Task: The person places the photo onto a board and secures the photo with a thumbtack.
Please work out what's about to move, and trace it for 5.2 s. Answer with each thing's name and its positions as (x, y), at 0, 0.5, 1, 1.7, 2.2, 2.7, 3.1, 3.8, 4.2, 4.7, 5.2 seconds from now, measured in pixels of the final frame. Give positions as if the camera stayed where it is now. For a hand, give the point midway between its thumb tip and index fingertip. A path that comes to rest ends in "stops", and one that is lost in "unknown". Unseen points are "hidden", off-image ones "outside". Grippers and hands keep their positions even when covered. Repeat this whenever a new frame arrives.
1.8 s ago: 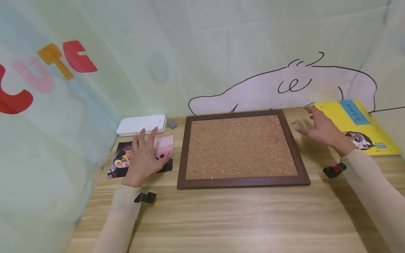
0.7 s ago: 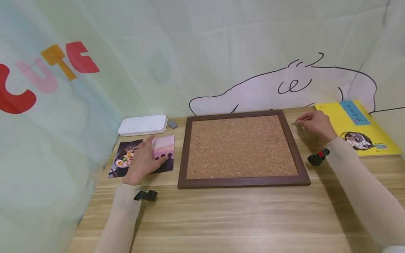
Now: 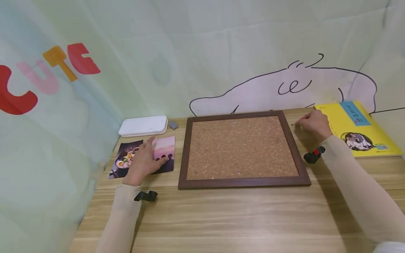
pink sunset photo with silhouettes: (163, 153) (163, 153) (162, 154) (162, 149) (173, 146) (188, 144) (195, 143) (206, 145) (209, 147) stops
small metal thumbtack: (296, 124) (296, 124) (297, 117) (289, 116) (278, 115) (266, 115) (257, 115) (247, 116) (238, 118) (232, 120) (227, 122)
left hand: (154, 146) (153, 148) (148, 148) (146, 142) (157, 140) (171, 139) (178, 137) (189, 139) (191, 141) (192, 144) (195, 145)
right hand: (290, 123) (290, 122) (289, 116) (280, 114) (270, 114) (259, 114) (250, 114) (239, 116) (231, 118) (224, 121) (220, 123)

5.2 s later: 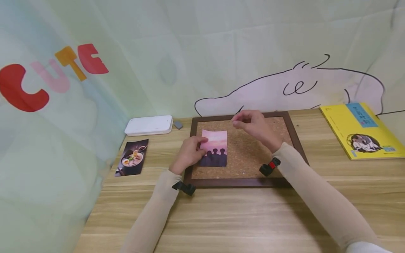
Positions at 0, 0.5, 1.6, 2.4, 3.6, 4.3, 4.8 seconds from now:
small metal thumbtack: (232, 122) (221, 127) (216, 135) stops
right hand: (225, 123) (214, 127) (209, 136) (209, 137) (210, 133) stops

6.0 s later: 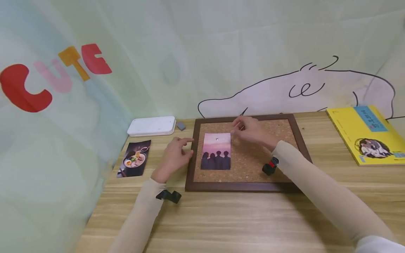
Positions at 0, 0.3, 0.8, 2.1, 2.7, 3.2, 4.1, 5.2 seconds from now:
dark ramen bowl photo: (134, 159) (134, 159) (134, 159) (138, 158) (138, 158) (137, 159) (141, 159) (161, 144)
small metal thumbtack: (302, 128) (302, 128) (302, 128) (302, 128) (302, 128) (303, 128) (307, 125) (310, 122)
left hand: (185, 145) (169, 144) (149, 146) (130, 151) (131, 154) (129, 155) (126, 156) (146, 138)
right hand: (225, 129) (239, 127) (261, 124) (297, 123) (295, 127) (294, 127) (299, 124) (300, 120)

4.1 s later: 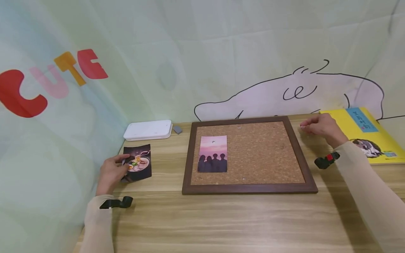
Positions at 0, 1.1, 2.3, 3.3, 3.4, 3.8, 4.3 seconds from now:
dark ramen bowl photo: (137, 163) (157, 147) (196, 146) (225, 144) (228, 144) (239, 141) (250, 141)
small metal thumbtack: (301, 127) (304, 124) (293, 127) (291, 126) stops
left hand: (122, 160) (143, 142) (177, 141) (204, 139) (206, 140) (217, 139) (228, 135)
right hand: (293, 126) (294, 122) (284, 125) (280, 124) stops

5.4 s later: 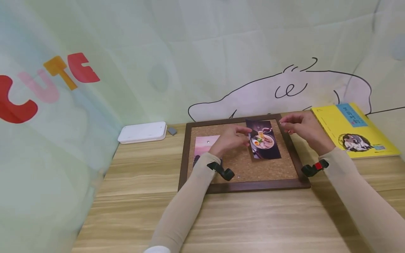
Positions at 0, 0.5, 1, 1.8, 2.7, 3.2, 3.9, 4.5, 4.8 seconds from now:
dark ramen bowl photo: (263, 140) (267, 144) stops
small metal thumbtack: (280, 123) (280, 124) (279, 123) (266, 127) stops
left hand: (242, 136) (246, 141) stops
right hand: (271, 122) (271, 123) (270, 121) (258, 127) stops

